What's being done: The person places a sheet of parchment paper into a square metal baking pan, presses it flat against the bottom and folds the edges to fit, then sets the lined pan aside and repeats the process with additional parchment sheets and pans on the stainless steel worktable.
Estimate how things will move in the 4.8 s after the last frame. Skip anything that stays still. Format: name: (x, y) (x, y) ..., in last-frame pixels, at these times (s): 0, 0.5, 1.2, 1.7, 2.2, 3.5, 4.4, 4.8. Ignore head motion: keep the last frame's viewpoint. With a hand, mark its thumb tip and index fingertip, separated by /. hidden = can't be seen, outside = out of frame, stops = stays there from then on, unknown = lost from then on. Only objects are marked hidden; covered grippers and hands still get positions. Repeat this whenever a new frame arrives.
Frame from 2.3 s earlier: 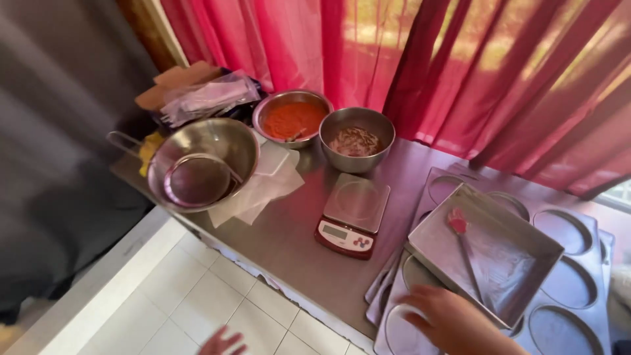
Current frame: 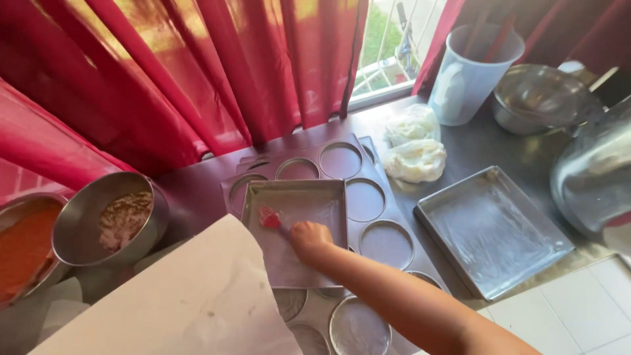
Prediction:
white parchment paper sheet: hidden (276, 282) (306, 243) (305, 246) (308, 233) (316, 235) (314, 212) (327, 219)
red-tipped spatula: (286, 233) (385, 197) (469, 241) (466, 227) stops
right hand: (302, 242)/(300, 239) (382, 215)/(384, 206) (464, 240)/(476, 235) (353, 266)/(331, 228) (350, 265)/(327, 221) (367, 282)/(360, 278) (359, 257)/(355, 255) (364, 282)/(366, 278)

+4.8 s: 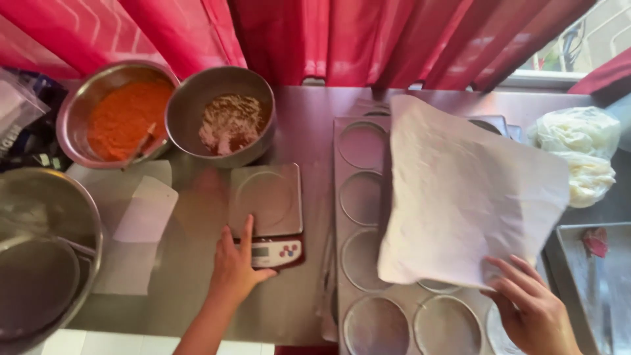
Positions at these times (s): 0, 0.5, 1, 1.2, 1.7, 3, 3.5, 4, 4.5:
white parchment paper sheet: (465, 202) (450, 266) (573, 311) (573, 286) (356, 278) (390, 121) (287, 241) (232, 240) (236, 239)
square metal baking pan: (458, 209) (500, 255) (543, 303) (542, 288) hidden (373, 143) stops
red and silver digital kitchen scale: (266, 214) (295, 202) (315, 185) (388, 153) (349, 193) stops
left hand: (273, 273)/(249, 213) (285, 209)/(277, 204) (310, 192)/(298, 176) (380, 155)/(368, 145) (327, 141)/(321, 115) (160, 260)/(157, 230) (187, 324)/(196, 315) (174, 306)/(181, 296) (177, 295)/(174, 289)
right hand: (488, 286)/(494, 284) outside outside outside outside (427, 183)/(426, 184) (246, 325)/(239, 304) (254, 319)/(241, 304) (279, 291)/(281, 288)

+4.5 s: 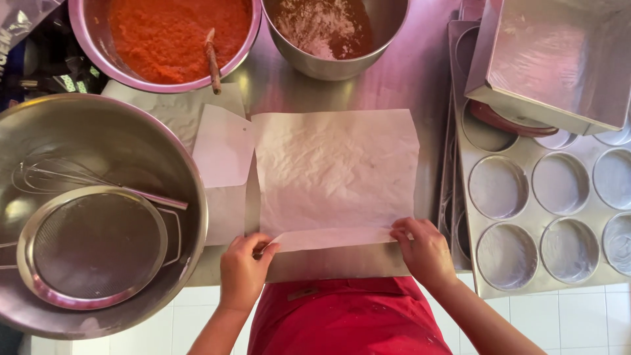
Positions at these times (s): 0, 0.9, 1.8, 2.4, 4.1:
white parchment paper sheet: (335, 179) (334, 172) (338, 173) (348, 161) (353, 157)
left hand: (276, 247)/(270, 241) (286, 252)/(296, 233) (298, 263)/(314, 236) (288, 253)/(297, 229) (330, 170)/(336, 159)
right hand: (396, 232)/(396, 229) (405, 234)/(391, 224) (395, 257)/(362, 233) (392, 239)/(375, 210) (345, 190)/(344, 180)

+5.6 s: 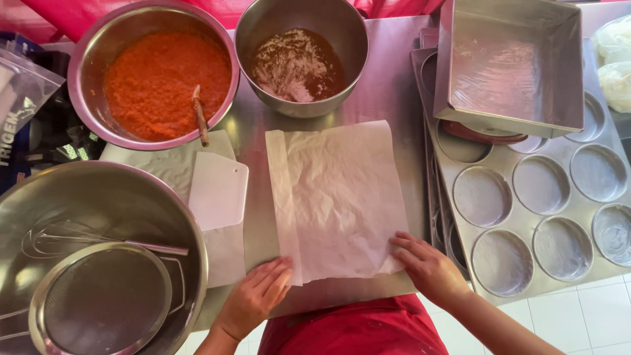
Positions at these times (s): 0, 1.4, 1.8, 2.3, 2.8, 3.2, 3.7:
white parchment paper sheet: (337, 202) (336, 190) (338, 188) (339, 189) (339, 184) stops
left hand: (287, 286)/(287, 269) (289, 257)/(282, 254) (292, 257)/(284, 260) (293, 259)/(283, 260) (299, 272)/(308, 257) (303, 276)/(319, 252) (285, 280)/(293, 255)
right hand: (406, 265)/(396, 255) (397, 236)/(401, 232) (399, 236)/(404, 238) (405, 240)/(408, 238) (399, 252)/(368, 232) (372, 278)/(343, 249) (412, 271)/(378, 239)

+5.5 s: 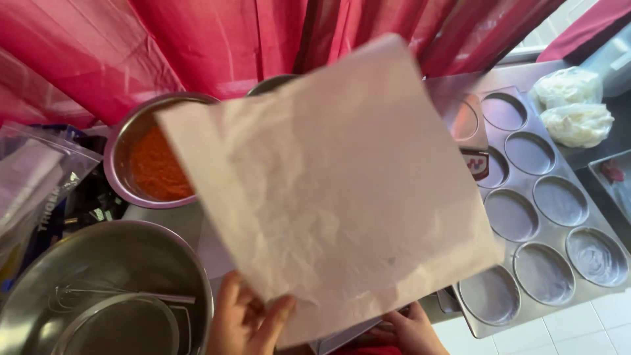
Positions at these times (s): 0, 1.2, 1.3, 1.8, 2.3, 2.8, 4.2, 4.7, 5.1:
white parchment paper sheet: (330, 192) (323, 245) (324, 238) (322, 241) (328, 239) (325, 241) (328, 252) (329, 257) (332, 261)
square metal baking pan: (350, 333) (321, 260) stops
left hand: (291, 300)/(265, 267) (313, 319)/(296, 280) (307, 317)/(302, 287) (308, 315)/(310, 319) (311, 320)/(315, 324) (303, 282)/(304, 274) (287, 268)/(275, 248) (290, 252)/(274, 232) (293, 250)/(280, 227)
right hand: (384, 302)/(388, 291) (412, 269)/(408, 250) (410, 269)/(406, 248) (407, 269)/(392, 247) (379, 279)/(349, 275) (371, 289)/(343, 290) (348, 251)/(336, 217) (347, 234)/(333, 205) (346, 252)/(333, 198)

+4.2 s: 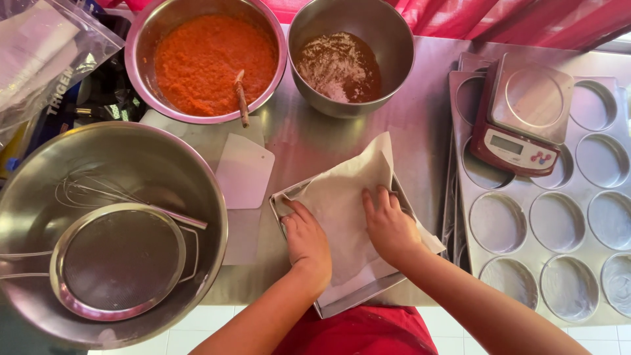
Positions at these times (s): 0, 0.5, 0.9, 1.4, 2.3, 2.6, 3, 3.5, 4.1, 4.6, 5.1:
square metal baking pan: (350, 235) (350, 235) (350, 235) (350, 235) (348, 229) (349, 229) (344, 233) (336, 232) (349, 236) (350, 235) (356, 232)
left hand: (304, 230)/(295, 207) (308, 214)/(296, 189) (311, 212)/(302, 186) (298, 237)/(302, 185) (305, 221)/(297, 191) (299, 232)/(301, 191) (287, 240)/(302, 180) (346, 244)/(341, 225) (355, 283)/(374, 276) (372, 319)/(377, 300) (369, 308)/(377, 300)
right hand: (371, 229)/(368, 190) (373, 209)/(365, 176) (367, 228)/(367, 169) (364, 162)/(360, 124) (362, 155)/(350, 143) (368, 150)/(355, 147) (378, 164)/(361, 150) (408, 279)/(390, 239) (421, 298)/(394, 276) (419, 303)/(404, 294) (415, 295)/(414, 292)

